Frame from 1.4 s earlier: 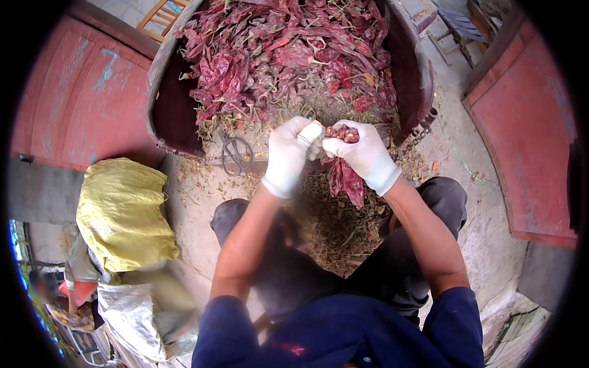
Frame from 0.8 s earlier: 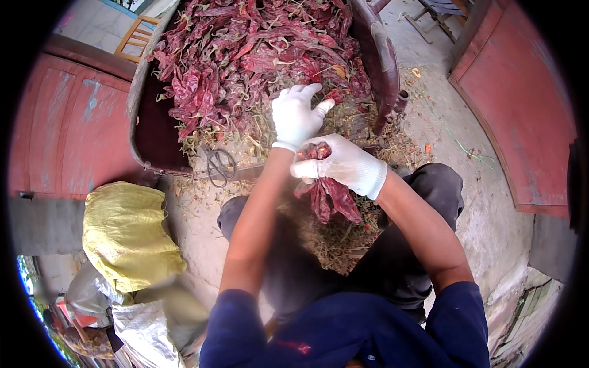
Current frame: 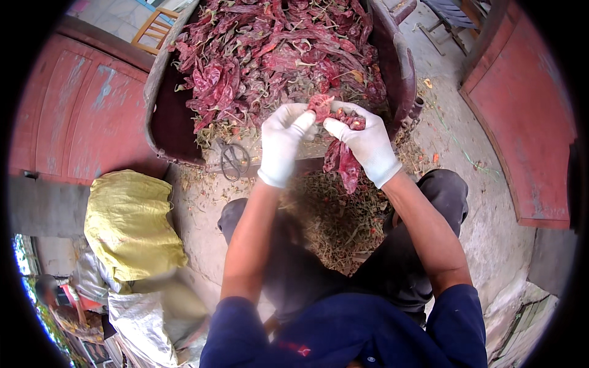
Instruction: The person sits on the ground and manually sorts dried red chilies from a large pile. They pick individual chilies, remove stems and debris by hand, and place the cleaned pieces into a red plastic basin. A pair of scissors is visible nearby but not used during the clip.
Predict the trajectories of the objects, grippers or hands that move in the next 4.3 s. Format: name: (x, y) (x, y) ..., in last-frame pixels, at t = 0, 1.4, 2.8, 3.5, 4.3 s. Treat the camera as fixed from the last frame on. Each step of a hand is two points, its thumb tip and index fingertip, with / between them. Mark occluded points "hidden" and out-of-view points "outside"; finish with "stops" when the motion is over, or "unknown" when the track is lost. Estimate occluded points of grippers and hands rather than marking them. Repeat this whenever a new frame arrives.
bunch of dried red chilies: (344, 152) (341, 154) (338, 150) (332, 139) (347, 154)
small pale red dried chili: (320, 107) (320, 119) hidden hidden hidden
left hand: (311, 113)/(310, 110) (316, 126)/(314, 118) (286, 103)/(282, 93) (263, 103)/(273, 101) (309, 67)/(297, 53)
right hand: (326, 122)/(327, 109) (326, 121)/(325, 115) (316, 135)/(317, 112) (315, 124)/(319, 119) (325, 137)/(326, 127)

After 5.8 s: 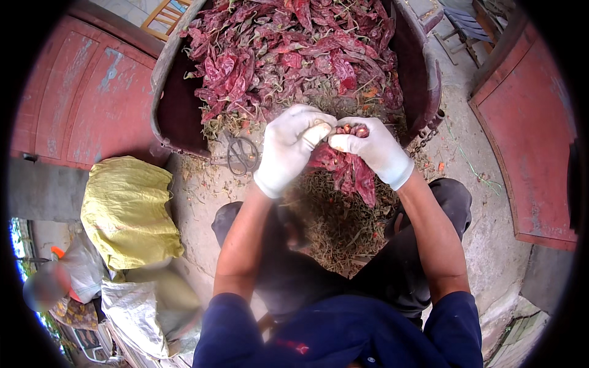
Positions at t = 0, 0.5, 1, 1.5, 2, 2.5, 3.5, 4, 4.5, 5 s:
bunch of dried red chilies: (351, 162) (348, 160) (347, 171) (346, 186) (344, 181) (343, 171) (357, 156) (361, 155) (357, 171) (347, 176)
wrinkled dried red chili: (324, 155) (327, 157) (324, 171) (329, 198) (326, 193) (322, 176) hidden hidden hidden hidden
broad dried red chili: (343, 72) (343, 72) (343, 72) (343, 72) (329, 80) (315, 88) (340, 127) (342, 137) (340, 166) (329, 175)
left hand: (329, 127)/(329, 122) (322, 109)/(332, 112) (341, 120)/(342, 124) (334, 121)/(332, 111) (349, 94)/(337, 83) (308, 108)/(302, 98) (328, 151)/(333, 145) (323, 137)/(323, 123) (337, 155)/(341, 137) (332, 139)/(332, 127)
right hand: (331, 142)/(329, 137) (333, 137)/(330, 131) (330, 155)/(330, 149) (324, 180)/(327, 172) (325, 170)/(319, 158) (325, 154)/(322, 143) (332, 130)/(336, 119) (338, 135)/(349, 129) (337, 159)/(341, 149) (327, 158)/(323, 134)

